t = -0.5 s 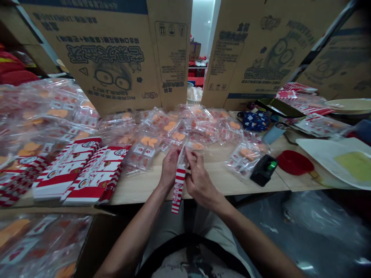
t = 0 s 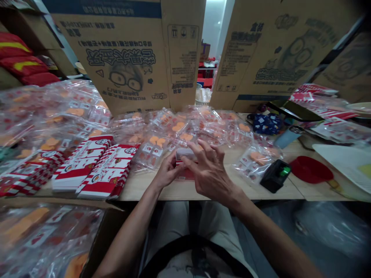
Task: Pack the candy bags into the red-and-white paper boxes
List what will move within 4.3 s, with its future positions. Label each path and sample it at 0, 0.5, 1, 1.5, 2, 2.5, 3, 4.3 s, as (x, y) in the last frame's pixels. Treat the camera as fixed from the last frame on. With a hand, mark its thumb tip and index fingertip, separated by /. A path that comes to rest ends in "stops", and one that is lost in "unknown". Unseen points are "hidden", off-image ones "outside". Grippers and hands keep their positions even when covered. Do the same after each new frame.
red-and-white paper box: (185, 164) (191, 172) (198, 167) (199, 168) (205, 173) (178, 213) (173, 210) (168, 167)
left hand: (188, 165)/(188, 152) (190, 167)/(176, 152) (190, 165)/(187, 159) (189, 165)/(190, 158) (206, 168)/(211, 162) (196, 161)/(196, 165) (191, 156)/(191, 160) (168, 176)/(166, 162)
right hand: (195, 172)/(183, 159) (191, 166)/(183, 161) (240, 161)/(232, 150) (224, 166)/(220, 152) (221, 176)/(223, 161) (202, 177)/(202, 163) (187, 198)/(185, 194) (168, 175)/(162, 169)

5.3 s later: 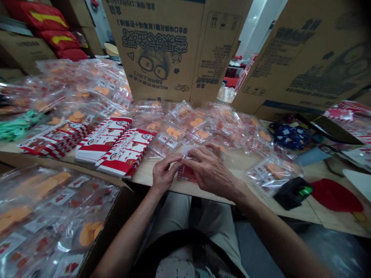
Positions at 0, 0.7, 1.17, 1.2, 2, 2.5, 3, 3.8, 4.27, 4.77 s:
red-and-white paper box: (188, 164) (208, 163) (209, 165) (209, 165) (203, 167) (203, 173) (202, 182) (205, 217) stops
left hand: (181, 163)/(181, 158) (200, 162)/(207, 154) (204, 159)/(208, 153) (205, 160)/(208, 154) (192, 156)/(185, 144) (187, 161)/(193, 147) (193, 166)/(185, 155) (204, 176)/(201, 178) (208, 180)/(205, 174) (206, 178)/(205, 175)
right hand: (197, 165)/(185, 163) (222, 171)/(224, 155) (226, 171)/(220, 160) (225, 170)/(219, 161) (224, 168)/(224, 159) (223, 168)/(217, 161) (223, 159)/(223, 175) (220, 184)/(220, 184) (221, 187)/(222, 188) (218, 183)/(215, 184)

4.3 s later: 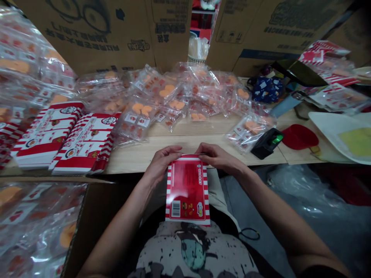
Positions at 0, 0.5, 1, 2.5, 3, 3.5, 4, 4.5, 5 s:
red-and-white paper box: (188, 190) (187, 190) (186, 190) (183, 191) (188, 181) (186, 144) (187, 144) (191, 148) (188, 145)
left hand: (183, 155)/(181, 150) (181, 154)/(181, 150) (185, 155)/(185, 149) (176, 165)/(177, 157) (186, 157)/(183, 155) (193, 170)/(197, 168) (197, 156)/(196, 142) (184, 141)/(188, 134) (191, 154)/(192, 141)
right hand: (198, 158)/(200, 159) (193, 155)/(192, 157) (193, 155)/(186, 155) (198, 163)/(194, 154) (206, 154)/(208, 157) (208, 164)/(199, 156) (208, 166)/(199, 155) (211, 163)/(201, 156) (196, 161)/(195, 147)

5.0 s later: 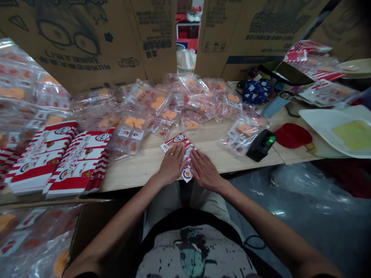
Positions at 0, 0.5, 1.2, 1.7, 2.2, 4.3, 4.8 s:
red-and-white paper box: (183, 154) (224, 154) (295, 144) (282, 143) (265, 146) hidden outside
left hand: (187, 163)/(187, 150) (190, 167)/(200, 159) (207, 144)/(209, 138) (206, 143)/(210, 138) (208, 143)/(208, 143) (66, 113)/(63, 114) unknown
right hand: (193, 170)/(190, 156) (241, 157)/(236, 146) (270, 146)/(271, 150) (268, 147)/(269, 150) unknown

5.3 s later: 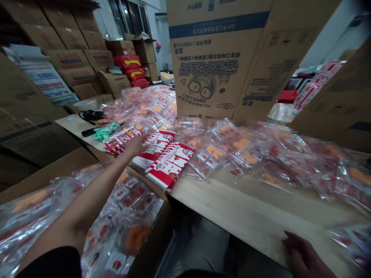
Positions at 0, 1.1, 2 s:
red-and-white paper box: (171, 164) (246, 164) (265, 195)
left hand: (154, 146)/(147, 142) (249, 150)/(249, 149) (287, 194)/(274, 191)
right hand: (288, 243)/(286, 234) (340, 208)/(335, 177) outside/(365, 186)

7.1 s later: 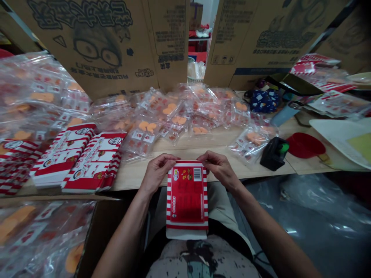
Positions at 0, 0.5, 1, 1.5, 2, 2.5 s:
left hand: (177, 160)/(176, 161) (182, 163)/(179, 156) (187, 167)/(183, 156) (185, 162)/(182, 160) (183, 159)/(182, 166) (181, 168)/(179, 170)
right hand: (201, 163)/(201, 164) (201, 167)/(202, 167) (201, 168)/(190, 160) (203, 161)/(192, 164) (200, 162)/(213, 172) (204, 179)/(191, 169)

